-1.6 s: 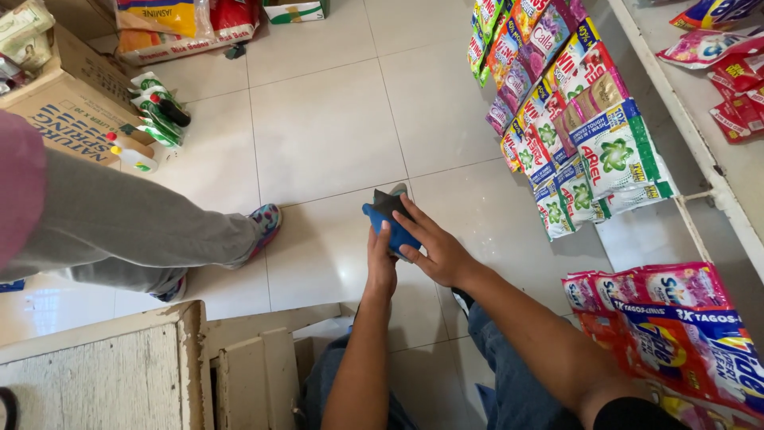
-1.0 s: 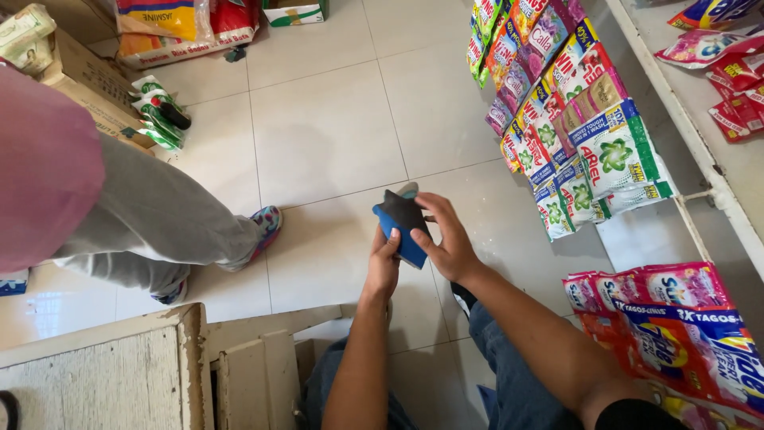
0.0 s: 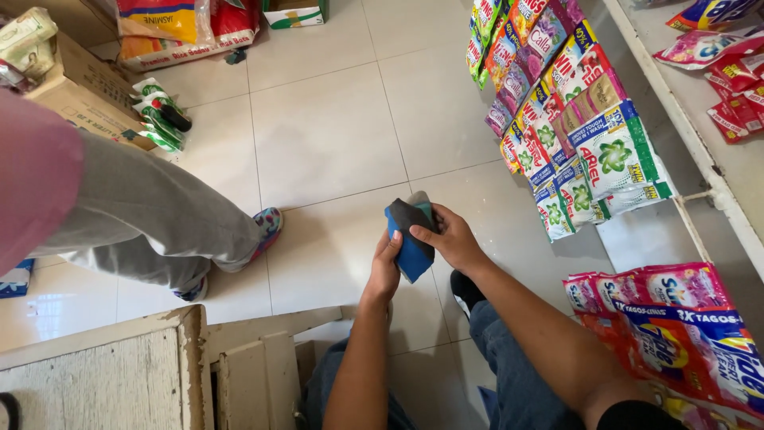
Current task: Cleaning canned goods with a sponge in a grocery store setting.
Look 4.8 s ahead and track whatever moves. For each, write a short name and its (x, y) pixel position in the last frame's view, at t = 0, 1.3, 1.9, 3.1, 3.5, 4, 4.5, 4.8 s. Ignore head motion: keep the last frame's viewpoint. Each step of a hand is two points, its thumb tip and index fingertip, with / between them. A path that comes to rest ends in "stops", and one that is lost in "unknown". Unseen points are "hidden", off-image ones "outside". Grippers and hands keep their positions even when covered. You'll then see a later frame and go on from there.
left hand: (394, 230)/(406, 219) (398, 231)/(406, 217) (402, 231)/(406, 218) (436, 262)/(413, 225) (441, 273)/(415, 224) (434, 258)/(406, 216) (432, 253)/(411, 216) (430, 248)/(415, 216)
right hand: (413, 228)/(415, 208) (414, 232)/(415, 210) (413, 238)/(415, 210) (418, 226)/(416, 212) (422, 222)/(419, 210) (419, 226)/(450, 189) (406, 240)/(437, 192) (399, 249)/(424, 198)

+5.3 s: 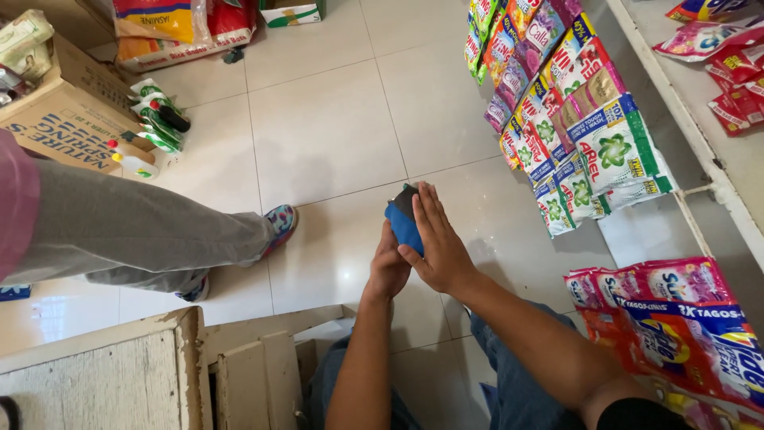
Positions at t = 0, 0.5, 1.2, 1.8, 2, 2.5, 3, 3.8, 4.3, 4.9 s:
blue, black, teal and gray cleaning cloth: (403, 217) (383, 213) (397, 211) (370, 219) (370, 217) (396, 213) (370, 206) (398, 211) (370, 213) (404, 213)
small can with red-brown label: hidden hidden (398, 239) (355, 206) (356, 205) (400, 245) (401, 243) (403, 240) (410, 243) (419, 246)
left hand: (411, 248)/(405, 204) (363, 219)/(392, 201) (387, 222)/(396, 208) (343, 222)/(370, 206) (345, 223)/(371, 207) (384, 226)/(393, 210) (345, 221)/(371, 206) (383, 224)/(407, 209) (347, 222)/(374, 204) (385, 222)/(411, 210)
right hand: (400, 246)/(417, 194) (387, 259)/(398, 211) (402, 243)/(412, 199) (383, 279)/(384, 236) (382, 279)/(384, 237) (395, 255)/(404, 206) (387, 278)/(387, 228) (399, 254)/(409, 202) (385, 284)/(388, 231) (402, 250)/(418, 196)

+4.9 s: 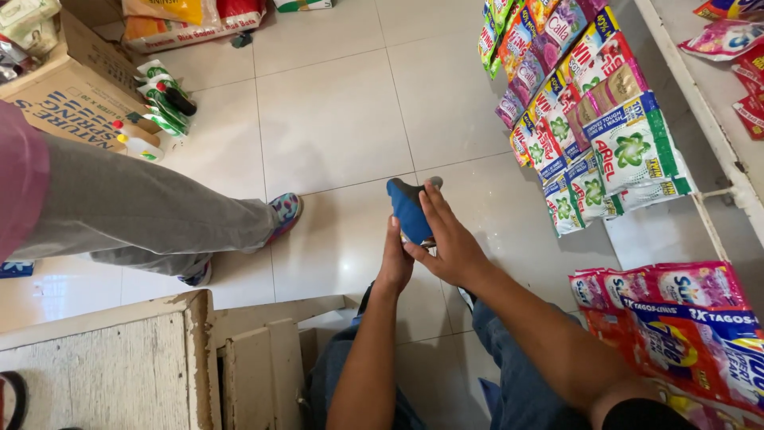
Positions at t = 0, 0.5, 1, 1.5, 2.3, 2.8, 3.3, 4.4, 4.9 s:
blue, black, teal and gray cleaning cloth: (409, 208) (390, 211) (385, 221) (406, 215) (382, 222) (391, 214) (417, 211) (388, 209) (378, 211)
small can with red-brown label: (423, 242) (405, 216) (387, 189) (379, 191) (365, 195) (372, 199) hidden hidden (354, 197)
left hand: (390, 217)/(416, 206) (362, 214)/(398, 198) (351, 216)/(388, 198) (391, 220)/(414, 200) (345, 216)/(383, 195) (362, 218)/(396, 199) (400, 218)/(413, 202) (358, 215)/(391, 201) (341, 217)/(374, 199)
right hand: (407, 246)/(424, 191) (404, 273)/(395, 227) (397, 278)/(389, 239) (397, 243)/(409, 194) (395, 269)/(394, 223) (398, 259)/(400, 214) (419, 229)/(431, 184) (402, 252)/(407, 206) (398, 262)/(396, 225)

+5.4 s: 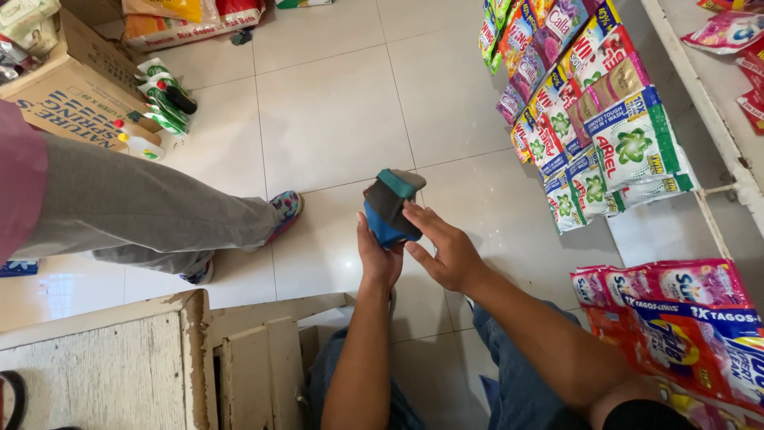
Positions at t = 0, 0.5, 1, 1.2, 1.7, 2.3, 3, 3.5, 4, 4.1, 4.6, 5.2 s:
blue, black, teal and gray cleaning cloth: (389, 208) (414, 215) (395, 213) (392, 219) (405, 211) (384, 210) (390, 206) (392, 212) (392, 218) (396, 222) (396, 221) (402, 221)
small can with red-brown label: (361, 197) (369, 196) (376, 196) (373, 197) (369, 199) (363, 202) hidden hidden (375, 193) (388, 196) stops
left hand: (356, 214)/(388, 197) (394, 217)/(408, 202) (364, 213)/(394, 197) (356, 212)/(389, 196) (387, 219)/(413, 206) (354, 216)/(389, 200) (368, 216)/(394, 202) (368, 216)/(394, 198) (357, 216)/(387, 198) (368, 217)/(397, 199) (367, 212)/(400, 197) (381, 213)/(405, 196)
right hand: (406, 247)/(404, 211) (425, 222)/(434, 184) (407, 247)/(412, 209) (403, 254)/(408, 222) (400, 231)/(415, 189) (393, 255)/(403, 212) (402, 245)/(403, 218) (407, 243)/(407, 216) (408, 243)/(406, 223) (402, 248)/(403, 212) (393, 255)/(396, 210) (404, 245)/(410, 198)

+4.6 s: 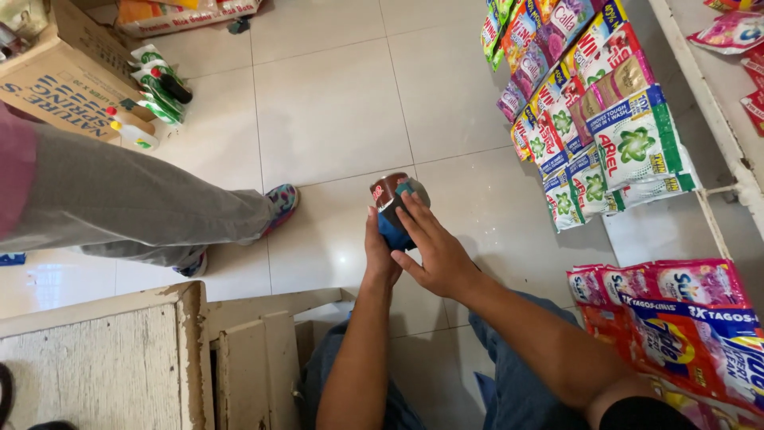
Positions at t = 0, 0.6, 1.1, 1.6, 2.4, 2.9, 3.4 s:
blue, black, teal and gray cleaning cloth: (398, 219) (404, 219) (404, 212) (405, 225) (416, 215) (405, 220) (399, 199)
small can with red-brown label: (386, 191) (391, 192) (386, 198) (392, 215) (413, 246) (401, 248) (404, 235)
left hand: (368, 210)/(401, 195) (382, 210)/(406, 194) (386, 211)/(407, 204) (389, 213)/(413, 204) (383, 215)/(423, 208) (399, 219)/(418, 207) (378, 206)/(406, 196)
right hand: (394, 254)/(398, 208) (405, 243)/(413, 196) (399, 253)/(399, 207) (401, 249)/(407, 201) (414, 232)/(425, 182) (400, 251)/(412, 197) (398, 252)/(412, 196)

